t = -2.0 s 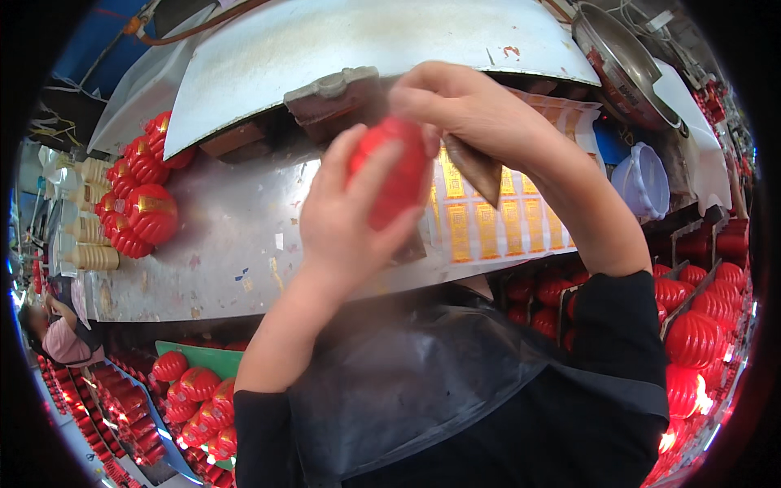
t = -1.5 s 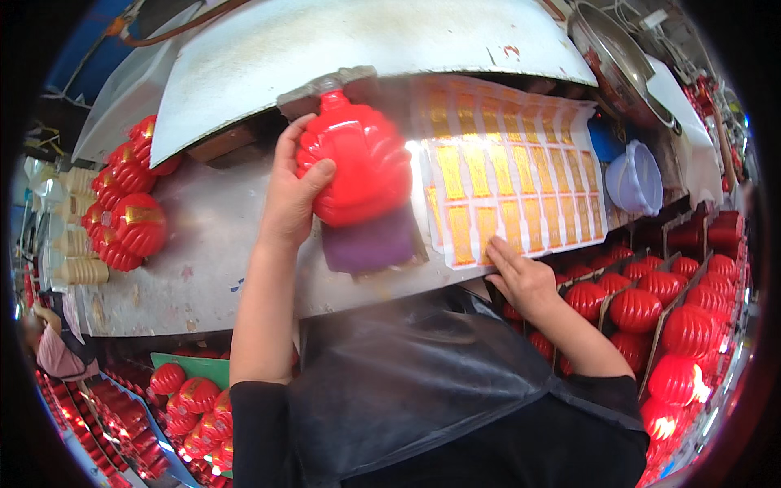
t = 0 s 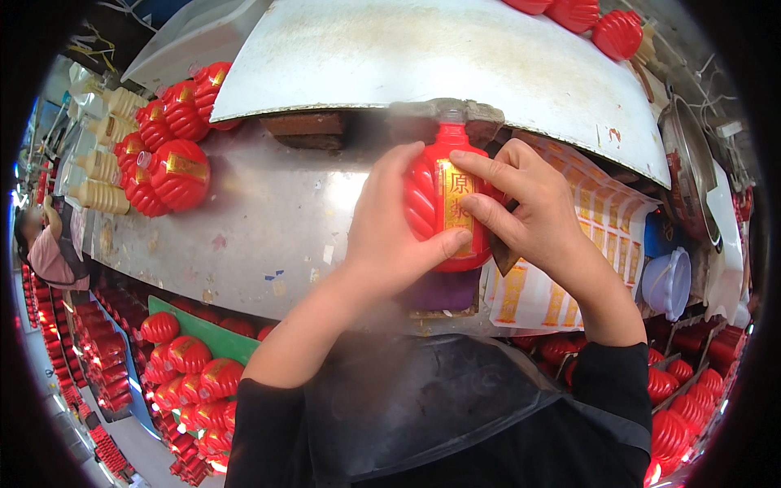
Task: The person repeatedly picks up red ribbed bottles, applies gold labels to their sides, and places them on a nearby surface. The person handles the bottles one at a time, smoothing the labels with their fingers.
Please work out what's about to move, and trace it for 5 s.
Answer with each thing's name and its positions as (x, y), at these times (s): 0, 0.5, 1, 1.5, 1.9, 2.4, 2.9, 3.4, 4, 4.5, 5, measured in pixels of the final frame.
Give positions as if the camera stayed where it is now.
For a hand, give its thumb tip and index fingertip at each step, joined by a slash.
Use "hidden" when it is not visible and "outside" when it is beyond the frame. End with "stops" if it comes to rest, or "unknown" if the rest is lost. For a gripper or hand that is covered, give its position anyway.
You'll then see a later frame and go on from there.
red ribbed bottle: (448, 201) (451, 200) (449, 197) (442, 197) (441, 197) (441, 195) (442, 197) (446, 195) (448, 208) (451, 228) (440, 203)
brown flat scraper: (503, 250) (524, 278) (509, 280) (509, 272) (500, 278) (520, 234) (453, 232) (470, 190) (488, 138) (471, 175) (457, 271)
gold label: (458, 205) (460, 203) (458, 202) (453, 201) (453, 200) (451, 198) (451, 194) (453, 201) (455, 212) (460, 244) (445, 206)
left hand: (461, 236)/(413, 150) (442, 221)/(412, 150) (439, 214)/(416, 148) (408, 187)/(410, 141) (448, 217)/(409, 146) (451, 228)/(405, 149) (422, 198)/(405, 143) (407, 186)/(411, 145) (460, 196)/(428, 110) (471, 206)/(450, 135) (426, 137)/(430, 124)
right hand: (474, 201)/(462, 159) (482, 224)/(484, 152) (470, 231)/(482, 148) (489, 203)/(474, 152) (462, 216)/(470, 147) (511, 155)/(493, 143) (479, 250)/(468, 249) (447, 293)/(434, 285) (484, 141)/(471, 100) (494, 180)/(488, 142) (478, 286)/(474, 288)

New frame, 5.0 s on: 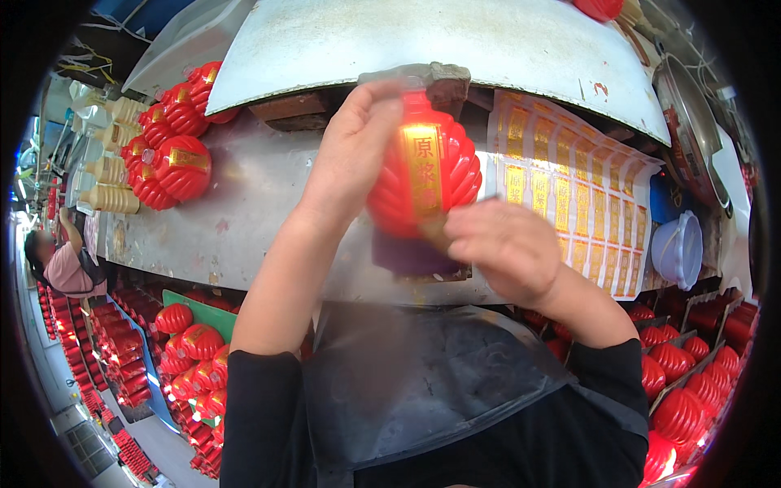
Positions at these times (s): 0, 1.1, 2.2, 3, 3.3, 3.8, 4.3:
red ribbed bottle: (422, 167) (431, 184) (422, 220) (215, 166) stops
red ribbed bottle: hidden outside outside outside outside (632, 16) (694, 133)
brown flat scraper: (437, 229) (457, 122) (490, 165) outside outside hidden hidden
gold label: (423, 168) (441, 198) (434, 235) (223, 157) stops
left hand: (397, 103)/(404, 92) (433, 143)/(415, 102) (423, 185)/(421, 155) (186, 157)/(177, 151) (170, 177)/(162, 168) (189, 161)/(185, 149) (255, 149)/(257, 137)
right hand: (461, 245)/(455, 246) (474, 135)/(464, 106) (500, 154)/(486, 121) outside outside unknown

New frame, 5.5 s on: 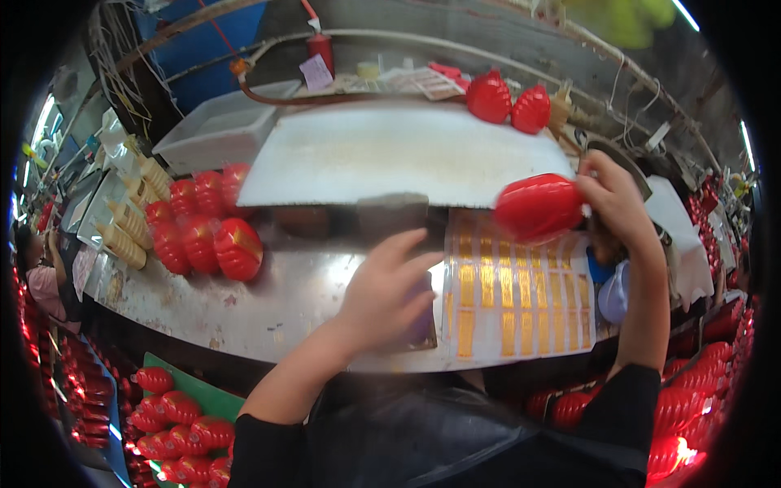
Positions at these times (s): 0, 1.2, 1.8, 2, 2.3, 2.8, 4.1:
red ribbed bottle: (538, 207) (400, 260) (401, 256) (394, 249) (394, 249) (400, 259) (402, 255)
brown flat scraper: (600, 238) (510, 332) (461, 298) (441, 284) (443, 285) (458, 307) (458, 276)
gold label: (465, 333) (470, 306) (410, 265) stops
left hand: (424, 295)/(435, 256) (398, 266)/(374, 226) (408, 253)/(385, 226) (408, 268)/(374, 226) (414, 285)/(378, 233) (394, 262)/(377, 231) (410, 278)/(377, 233)
right hand: (581, 182)/(585, 184) (481, 304)/(478, 308) (412, 311)/(410, 294) (418, 257)/(410, 235) (412, 255)/(405, 229) (422, 272)/(423, 223) (425, 234)/(411, 221)

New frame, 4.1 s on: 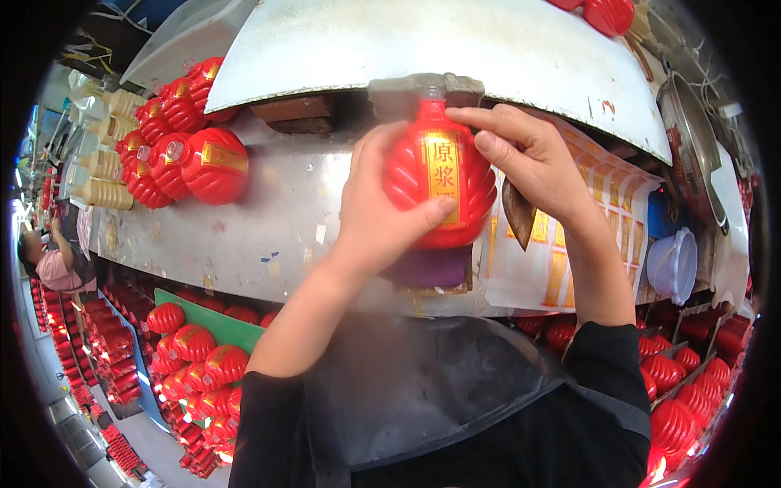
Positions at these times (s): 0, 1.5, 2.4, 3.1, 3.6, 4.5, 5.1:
red ribbed bottle: (439, 177) (438, 177) (445, 205) (445, 209) (447, 214) (434, 177) (440, 191)
brown flat scraper: (519, 213) (440, 262) (511, 254) (516, 167) (459, 156) (464, 204) (450, 126)
gold label: (444, 177) (443, 175) (450, 217) (448, 224) (453, 232) (440, 172) (451, 194)
left hand: (447, 203)/(399, 130) (412, 168)/(400, 123) (439, 173)/(425, 157) (427, 179)/(422, 140) (447, 185)/(428, 135) (427, 106)/(422, 116) (409, 122)/(420, 116)
right hand: (476, 142)/(453, 117) (471, 261)/(465, 262) (470, 177)/(462, 149) (517, 166)/(508, 133) (490, 163)/(484, 137) (470, 230)/(464, 220) (453, 123)/(450, 98)

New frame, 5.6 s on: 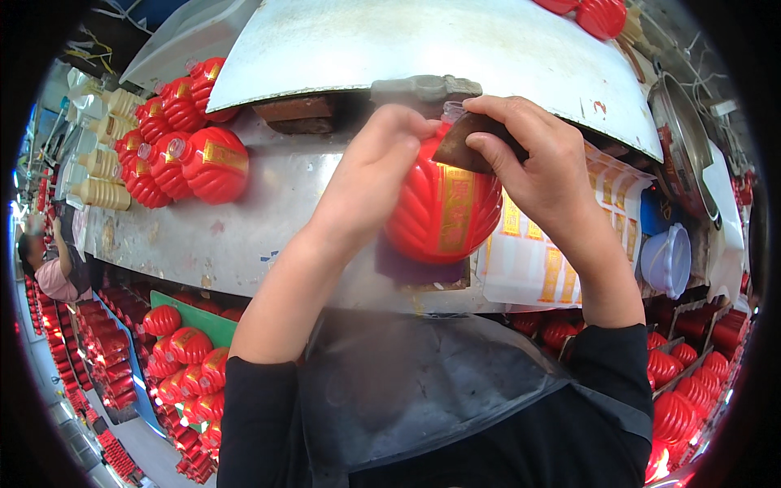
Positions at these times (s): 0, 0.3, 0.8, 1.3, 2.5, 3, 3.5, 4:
red ribbed bottle: (444, 198) (440, 201) (432, 189) (429, 184) (379, 221) (154, 252) (137, 211) (131, 207)
brown flat scraper: (469, 143) (464, 148) (461, 205) (435, 273) (427, 224) (548, 102) (613, 34) outside
gold label: (455, 209) (453, 217) (443, 194) (438, 191) (371, 257) (156, 240) hidden hidden
left hand: (414, 138)/(425, 130) (415, 147)/(427, 135) (437, 128)/(420, 116) (429, 122)/(415, 112) (354, 216)/(321, 181) (131, 234)/(120, 236) (110, 208)/(104, 208) (93, 214)/(88, 209)
right hand: (478, 136)/(471, 106) (478, 144)/(472, 111) (480, 226)/(478, 219) (464, 266)/(459, 262) (420, 196)/(414, 166) (552, 88)/(535, 62) outside outside

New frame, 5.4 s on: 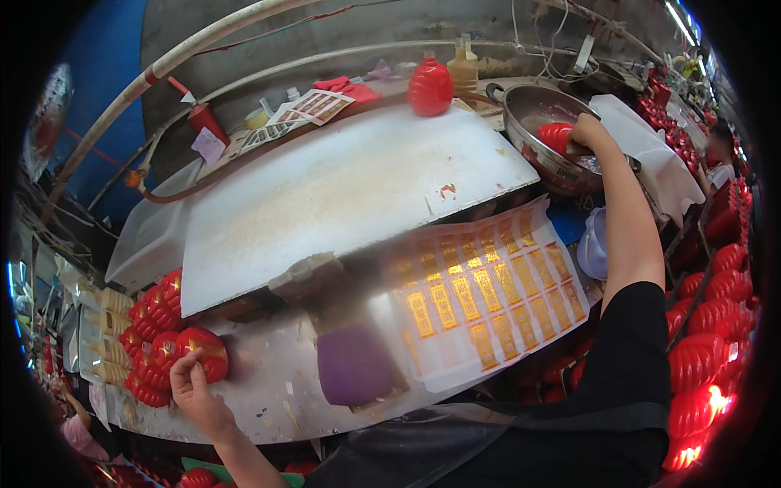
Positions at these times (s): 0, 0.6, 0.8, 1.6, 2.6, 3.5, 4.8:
red ribbed bottle: (556, 138) (569, 110) (527, 127) (339, 318) stops
brown flat scraper: hidden (596, 131) hidden hidden hidden (379, 335) (394, 357)
gold label: (420, 314) (420, 314) (420, 314) (432, 335) (325, 318) (331, 326) (332, 321)
left hand: (192, 362)/(192, 355) (263, 381)/(261, 372) (305, 379)/(300, 356) (323, 325)/(302, 287) (324, 313)/(301, 287) (351, 344)/(298, 301) (332, 332)/(304, 296)
right hand: (572, 135)/(578, 131) (596, 95)/(599, 99) (568, 90)/(573, 93) (444, 374)/(440, 353) (353, 348)/(335, 339) (344, 314)/(320, 290) (345, 333)/(341, 276)

